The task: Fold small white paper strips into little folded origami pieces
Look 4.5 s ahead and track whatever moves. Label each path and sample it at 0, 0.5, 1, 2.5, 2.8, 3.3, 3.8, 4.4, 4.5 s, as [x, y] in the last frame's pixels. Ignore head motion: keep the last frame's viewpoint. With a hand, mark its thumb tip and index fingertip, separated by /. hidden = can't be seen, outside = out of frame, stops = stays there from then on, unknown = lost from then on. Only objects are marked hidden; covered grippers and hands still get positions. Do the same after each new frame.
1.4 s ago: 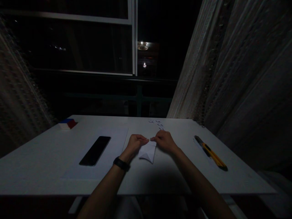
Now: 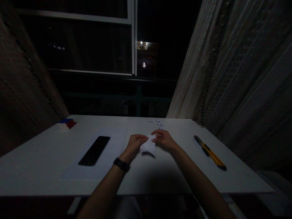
folded white paper: [149, 145] [147, 142] [146, 139] hidden hidden hidden [152, 153] [148, 147] [147, 144]
left hand: [149, 138]/[148, 138] [146, 136]/[145, 133] [146, 135]/[146, 134] [154, 159]/[158, 150] [154, 159]/[159, 150] [154, 159]/[158, 150] [153, 159]/[155, 147] [148, 145]/[150, 141] [147, 144]/[146, 144]
right hand: [152, 141]/[152, 135] [156, 137]/[154, 129] [153, 138]/[148, 138] [175, 142]/[172, 140] [202, 144]/[207, 144] [200, 146]/[205, 147] [183, 143]/[181, 141] [155, 147]/[153, 147] [155, 145]/[155, 146]

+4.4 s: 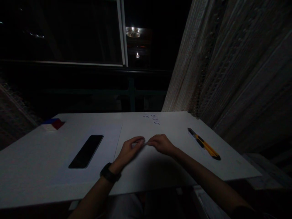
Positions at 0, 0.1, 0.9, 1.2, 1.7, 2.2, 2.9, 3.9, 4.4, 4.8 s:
left hand: [142, 143]/[144, 138] [141, 142]/[141, 141] [139, 141]/[140, 141] [140, 142]/[139, 141] [129, 135]/[141, 144] [140, 141]/[140, 138] [138, 138]/[138, 136] unknown
right hand: [150, 143]/[148, 144] [150, 141]/[150, 143] [151, 142]/[149, 137] [151, 142]/[149, 136] [150, 140]/[149, 138] [151, 145]/[149, 141] [150, 141]/[147, 132] [151, 138]/[147, 137] [148, 135]/[147, 136] [146, 137]/[145, 135]

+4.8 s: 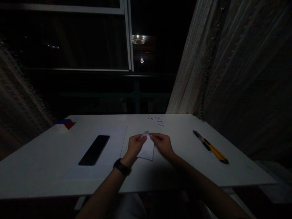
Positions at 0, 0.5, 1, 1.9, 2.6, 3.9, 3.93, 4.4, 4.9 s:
folded white paper: [146, 147] [147, 150] [147, 150] [149, 149] [148, 156] [149, 150] stops
left hand: [147, 137]/[147, 136] [148, 141]/[149, 135] [149, 143]/[150, 138] [147, 143]/[150, 136] [150, 141]/[149, 141] [148, 138]/[149, 136] stops
right hand: [151, 137]/[150, 135] [151, 140]/[150, 134] [152, 140]/[150, 139] [152, 141]/[152, 141] [156, 141]/[154, 141] [152, 140]/[150, 140] [152, 140]/[150, 139] [152, 139]/[153, 139] [149, 141]/[152, 141]

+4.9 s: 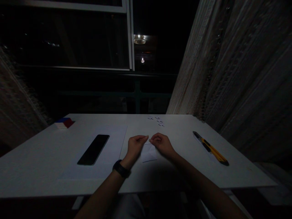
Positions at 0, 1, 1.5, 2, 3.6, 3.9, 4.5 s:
left hand: [148, 137]/[147, 138] [146, 137]/[146, 134] [149, 137]/[149, 136] [150, 140]/[149, 139] [153, 144]/[155, 141] unknown
right hand: [149, 141]/[152, 141] [150, 145]/[150, 138] [153, 138]/[153, 142] [153, 138]/[153, 138] [205, 141]/[210, 144] [203, 141]/[208, 146] [209, 148]/[207, 143]

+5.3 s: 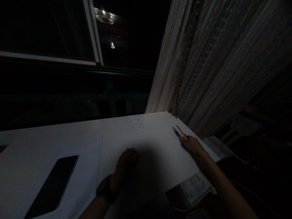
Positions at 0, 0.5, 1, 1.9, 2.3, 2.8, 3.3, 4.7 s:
yellow utility knife: [188, 141] [176, 136] [151, 142] [153, 145] [152, 146] [153, 146] [153, 145] [155, 144]
left hand: [139, 166]/[138, 158] [136, 166]/[141, 158] [132, 171]/[140, 161] [132, 169]/[142, 160] [134, 171]/[141, 161] stops
right hand: [180, 140]/[184, 142] [172, 135]/[172, 135] [150, 145]/[146, 143] [150, 153]/[142, 154] [149, 155]/[142, 155] [149, 154]/[143, 155] [149, 154]/[144, 155] [151, 152]/[146, 153]

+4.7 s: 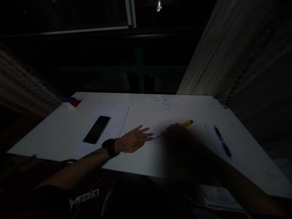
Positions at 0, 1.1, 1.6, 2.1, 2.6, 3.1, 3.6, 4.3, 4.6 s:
folded white paper: [151, 137] [151, 137] [151, 137] [151, 137] [138, 139] [144, 136] [140, 140] [138, 143] [139, 146]
yellow utility knife: [175, 129] [179, 128] [187, 129] [227, 136] [218, 141] [220, 145] stops
left hand: [144, 145]/[154, 140] [144, 145]/[154, 140] [145, 142]/[154, 138] [150, 140]/[155, 133] [146, 135]/[148, 126] [151, 130]/[149, 124] [147, 127]/[146, 122] [148, 130]/[148, 127] [149, 131]/[149, 129]
right hand: [167, 136]/[162, 134] [170, 135]/[166, 133] [180, 131]/[173, 123] [222, 129]/[222, 131] [208, 132]/[208, 131] [148, 121]/[152, 124] [147, 128]/[151, 129] [147, 128]/[150, 130] [148, 129]/[152, 132]

